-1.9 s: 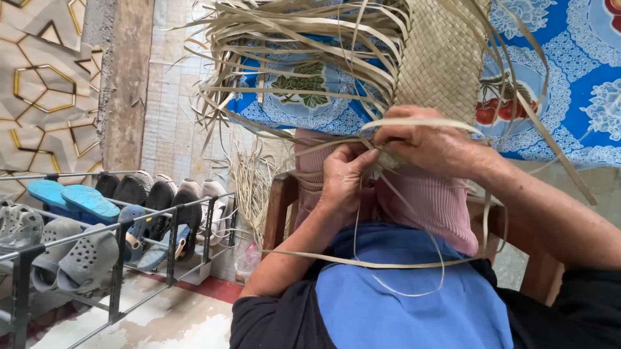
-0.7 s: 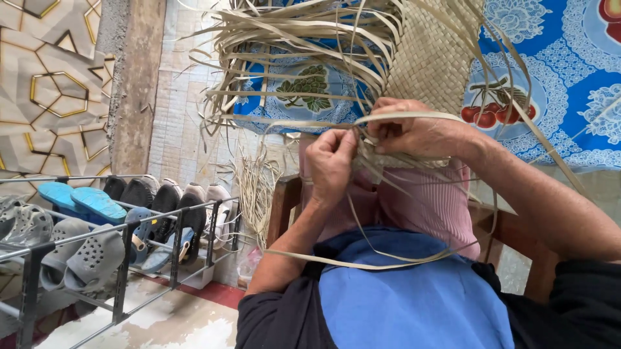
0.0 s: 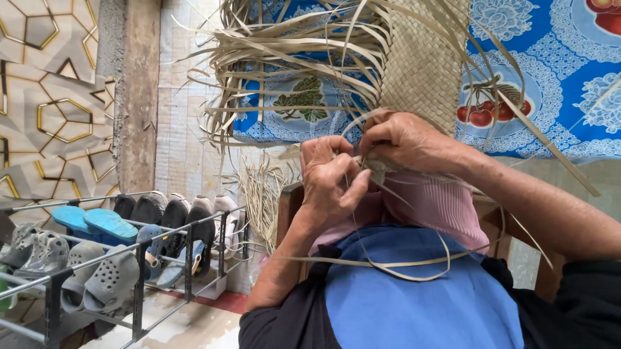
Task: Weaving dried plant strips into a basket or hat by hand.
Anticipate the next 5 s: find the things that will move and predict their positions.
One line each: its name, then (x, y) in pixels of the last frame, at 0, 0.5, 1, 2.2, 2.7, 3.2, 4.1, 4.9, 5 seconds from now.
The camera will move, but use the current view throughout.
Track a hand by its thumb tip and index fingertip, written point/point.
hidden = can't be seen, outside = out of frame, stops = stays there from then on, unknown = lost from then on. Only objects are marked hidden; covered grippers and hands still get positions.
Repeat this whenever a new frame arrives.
left hand: (369, 172)/(352, 179) (274, 231)/(278, 238) (355, 158)/(352, 158) (360, 158)/(366, 159) (367, 156)/(371, 161) (365, 160)/(368, 161) (365, 153)/(363, 154) stops
right hand: (365, 160)/(360, 157) (378, 134)/(353, 127) (379, 136)/(363, 127) (354, 145)/(342, 146) (367, 176)/(368, 177) (385, 171)/(391, 163) (394, 145)/(355, 129) (368, 152)/(361, 146) (364, 150)/(362, 147)

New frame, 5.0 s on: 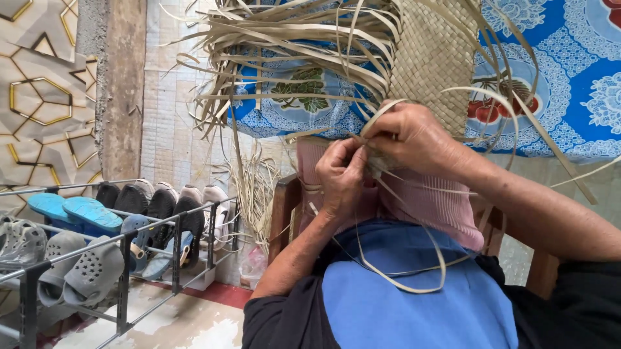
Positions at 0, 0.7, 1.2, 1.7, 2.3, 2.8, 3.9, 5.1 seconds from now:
left hand: (369, 143)/(364, 144) (370, 146)/(368, 134) (219, 203)/(188, 155) (368, 158)/(349, 147) (363, 152)/(365, 151) (363, 146)/(361, 144) (371, 149)/(373, 146) (375, 151)/(374, 152)
right hand: (367, 143)/(366, 140) (373, 148)/(369, 140) (370, 143)/(367, 144) (413, 200)/(413, 193) (360, 151)/(353, 135) (362, 135)/(357, 132) (383, 164)/(396, 161) (387, 149)/(369, 151)

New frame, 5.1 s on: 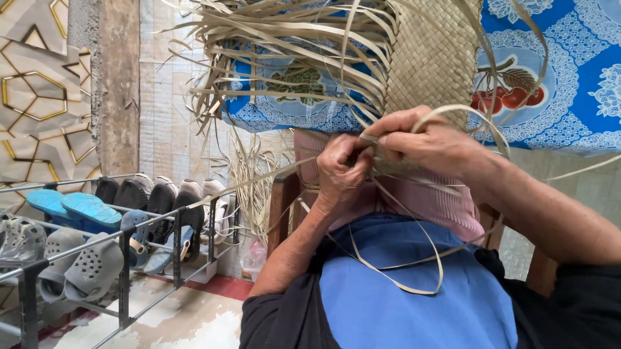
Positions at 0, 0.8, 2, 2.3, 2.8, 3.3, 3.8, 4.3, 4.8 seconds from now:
woven straw band with loose strips: (427, 58) (435, 60) (441, 68) (432, 56) (429, 61) (432, 57) (430, 56) (430, 58) (430, 61)
left hand: (372, 146)/(371, 147) (385, 131)/(373, 126) (380, 147)/(394, 134) (341, 85)/(375, 58) (350, 156)/(350, 149) (353, 153)/(355, 149) (363, 146)/(362, 144) (366, 145)/(365, 143) (368, 149)/(372, 144)
right hand: (384, 144)/(366, 147) (397, 184)/(417, 160) (411, 319)/(383, 308) (406, 161)/(396, 136) (369, 142)/(361, 128) (388, 122)/(384, 116) (391, 117)/(382, 116) (376, 165)/(387, 136) (385, 153)/(393, 161)

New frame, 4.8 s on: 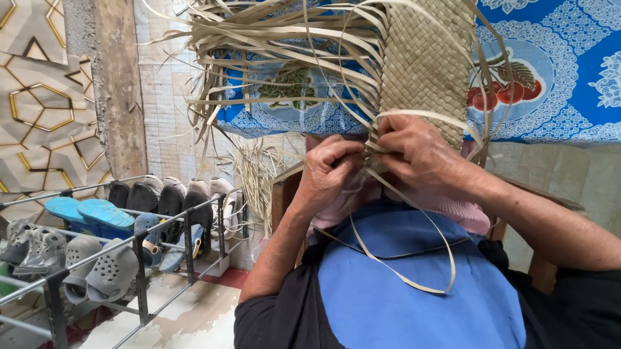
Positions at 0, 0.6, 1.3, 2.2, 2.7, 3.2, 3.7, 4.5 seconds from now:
woven straw band with loose strips: (421, 62) (423, 60) (422, 60) (420, 60) (424, 49) (424, 50) (431, 69) outside
left hand: (361, 155)/(365, 149) (367, 142)/(370, 145) (355, 151)/(357, 149) (356, 145)/(353, 140) (369, 117)/(365, 111) (310, 129)/(313, 134) (323, 160)/(349, 171) outside
right hand: (380, 156)/(388, 164) (381, 154)/(384, 155) (380, 145)/(380, 139) (378, 147)/(381, 141) (393, 146)/(394, 143) (371, 199)/(385, 120) (419, 186)/(418, 167) (441, 140)/(449, 149)

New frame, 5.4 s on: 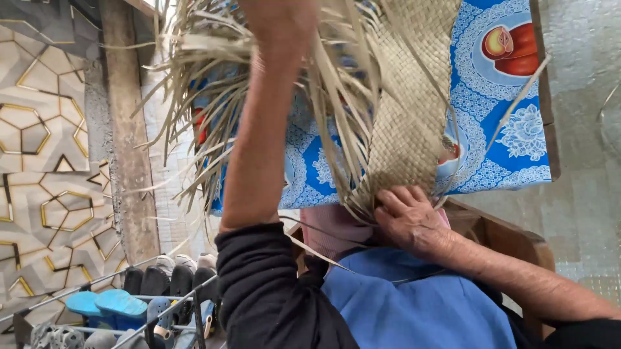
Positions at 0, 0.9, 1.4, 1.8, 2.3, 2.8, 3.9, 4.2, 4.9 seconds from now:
woven straw band with loose strips: (408, 87) (403, 99) (404, 99) (398, 98) (401, 99) (404, 96) (396, 101) (391, 103) (391, 105)
left hand: (284, 17)/outside (365, 176)/(346, 194) (384, 171)/(368, 192) (369, 173)/(363, 158) (367, 170)/(364, 173) (358, 213)/(343, 232) (351, 190)/(347, 186) (354, 196)/(351, 192) (352, 200)/(353, 198)
right hand: (374, 216)/(384, 216) (375, 208)/(383, 214) (372, 210)/(378, 200) (369, 179)/(359, 163) (366, 176)/(368, 170) (408, 143)/(408, 121) (394, 151)/(394, 112) (396, 149)/(395, 111) (399, 145)/(399, 110)

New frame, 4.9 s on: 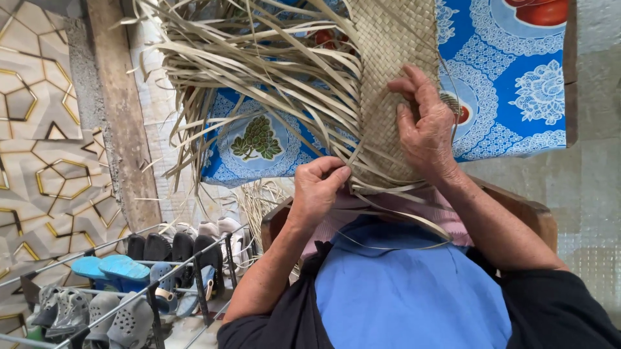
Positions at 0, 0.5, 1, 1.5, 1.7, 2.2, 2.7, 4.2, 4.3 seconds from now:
woven straw band with loose strips: (396, 60) (390, 71) (389, 72) (389, 75) (389, 76) (385, 80) (387, 77) stops
left hand: (350, 167)/(351, 166) (339, 169)/(346, 174) (342, 170)/(344, 167) (336, 174)/(342, 165) (338, 164)/(336, 163) (334, 163)/(343, 164) (338, 168)/(342, 167) (346, 160)/(342, 166) (345, 161)/(343, 168)
right hand: (403, 106)/(405, 64) (333, 173)/(337, 159) (329, 174)/(327, 167) (334, 156)/(329, 160) (335, 159)/(330, 162) (344, 179)/(342, 177) (356, 183)/(376, 176) (350, 147)/(343, 146) (346, 150)/(338, 151)

